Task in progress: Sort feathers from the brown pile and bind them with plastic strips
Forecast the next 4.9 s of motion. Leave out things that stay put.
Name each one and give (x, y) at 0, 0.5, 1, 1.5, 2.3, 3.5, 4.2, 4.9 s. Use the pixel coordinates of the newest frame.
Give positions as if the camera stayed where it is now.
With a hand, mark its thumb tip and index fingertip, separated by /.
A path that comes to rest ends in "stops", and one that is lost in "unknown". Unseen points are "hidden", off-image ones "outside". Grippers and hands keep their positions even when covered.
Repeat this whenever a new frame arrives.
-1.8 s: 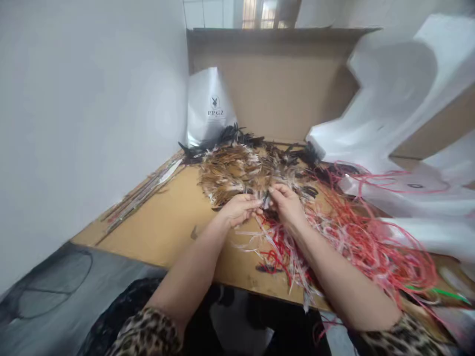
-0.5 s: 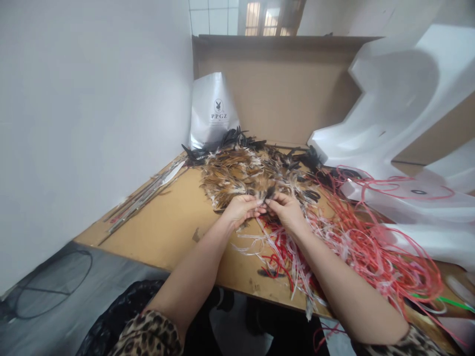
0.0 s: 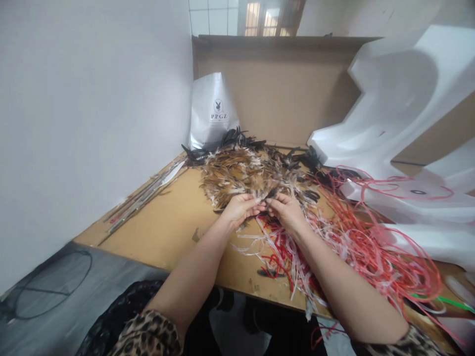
left hand: (260, 200)/(261, 201) (261, 200)/(262, 201) (262, 202)/(263, 203) (265, 206)/(266, 207) (263, 203)/(263, 206) (267, 208)/(269, 210) (270, 212)/(270, 216) (268, 206)/(270, 212)

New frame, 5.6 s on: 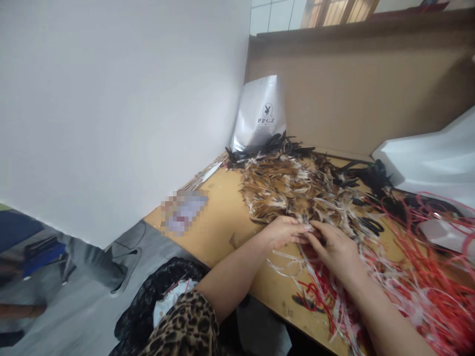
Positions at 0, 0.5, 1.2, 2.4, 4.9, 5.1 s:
bunch of brown feathers: (306, 215) (316, 218) (300, 205) (292, 201) hidden (279, 192)
left hand: (311, 229)/(314, 231) (320, 239)/(318, 246) (302, 212)/(304, 214) (294, 207)/(295, 208) unknown
right hand: (309, 235)/(308, 223) (317, 231)/(324, 241) (373, 215)/(366, 211) (343, 204)/(343, 207) (310, 230)/(307, 233) (295, 225)/(297, 225)

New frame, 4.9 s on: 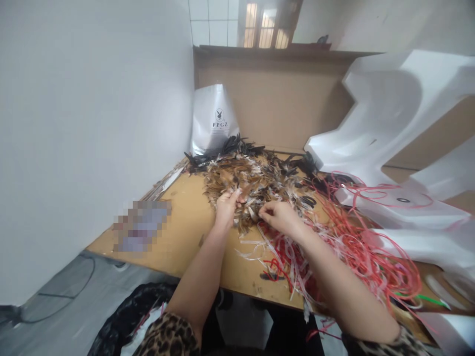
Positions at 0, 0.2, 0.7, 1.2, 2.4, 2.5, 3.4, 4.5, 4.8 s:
bunch of brown feathers: hidden (236, 187) (236, 184) (252, 194) (239, 189) (240, 189) (252, 194) (257, 194) (258, 195)
right hand: (263, 214)/(262, 217) (253, 213)/(256, 213) (259, 206)/(258, 205) (263, 203)/(261, 204) (269, 227)/(271, 233) (271, 224)/(274, 230) (262, 200)/(262, 202) (261, 206)/(261, 208) (259, 206)/(264, 213)

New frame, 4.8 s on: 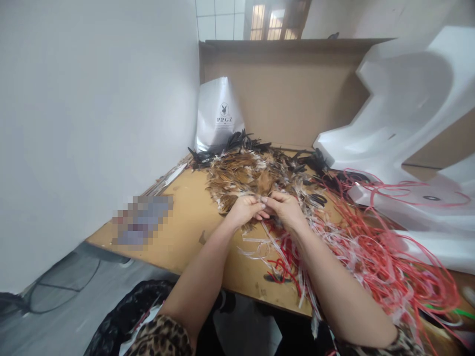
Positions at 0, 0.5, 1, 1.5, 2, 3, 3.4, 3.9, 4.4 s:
bunch of brown feathers: (263, 188) (265, 188) (254, 186) (259, 190) (256, 191) (264, 187) (247, 187) (246, 184) (245, 183)
left hand: (269, 206)/(268, 208) (267, 204)/(266, 209) (257, 196)/(261, 195) (260, 199)/(265, 199) (262, 201)/(267, 203) (266, 206)/(268, 208) (251, 191)/(253, 190) (249, 190)/(251, 189) (247, 189)/(250, 188)
right hand: (264, 200)/(269, 207) (265, 198)/(267, 205) (257, 208)/(256, 190) (259, 205)/(262, 191) (258, 210)/(260, 200) (260, 201)/(263, 206) (289, 193)/(286, 194) (274, 207)/(271, 206) (264, 210)/(265, 214)

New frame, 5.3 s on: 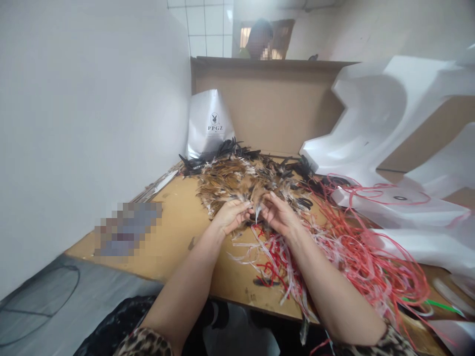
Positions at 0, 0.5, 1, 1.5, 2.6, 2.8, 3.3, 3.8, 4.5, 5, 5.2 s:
right hand: (269, 195)/(265, 197) (259, 202)/(262, 206) (259, 203)/(260, 205) stops

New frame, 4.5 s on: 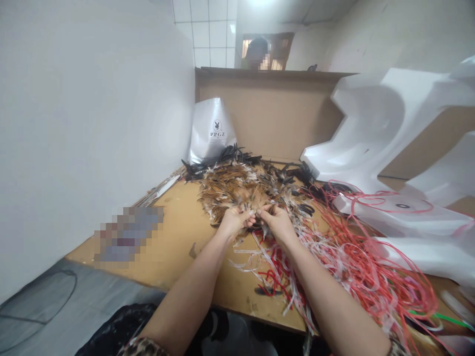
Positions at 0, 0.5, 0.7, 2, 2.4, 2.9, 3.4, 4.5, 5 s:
bunch of brown feathers: (255, 202) (254, 201) (254, 201) (260, 207) (268, 212) (249, 193) (256, 199) (255, 201) (260, 206)
left hand: (255, 211)/(254, 213) (257, 214)/(258, 214) (257, 214)/(258, 214) (258, 216)/(257, 219) (262, 223)/(266, 223) (248, 205)/(251, 206) (256, 209)/(259, 209) (262, 218)/(264, 223) (261, 218)/(262, 226)
right hand: (259, 211)/(261, 213) (260, 210)/(261, 210) (259, 211)/(260, 211) (272, 203)/(271, 204) (283, 199)/(287, 193) (279, 200)/(279, 196) (263, 207)/(263, 211) (259, 214)/(261, 225) (259, 215)/(259, 224)

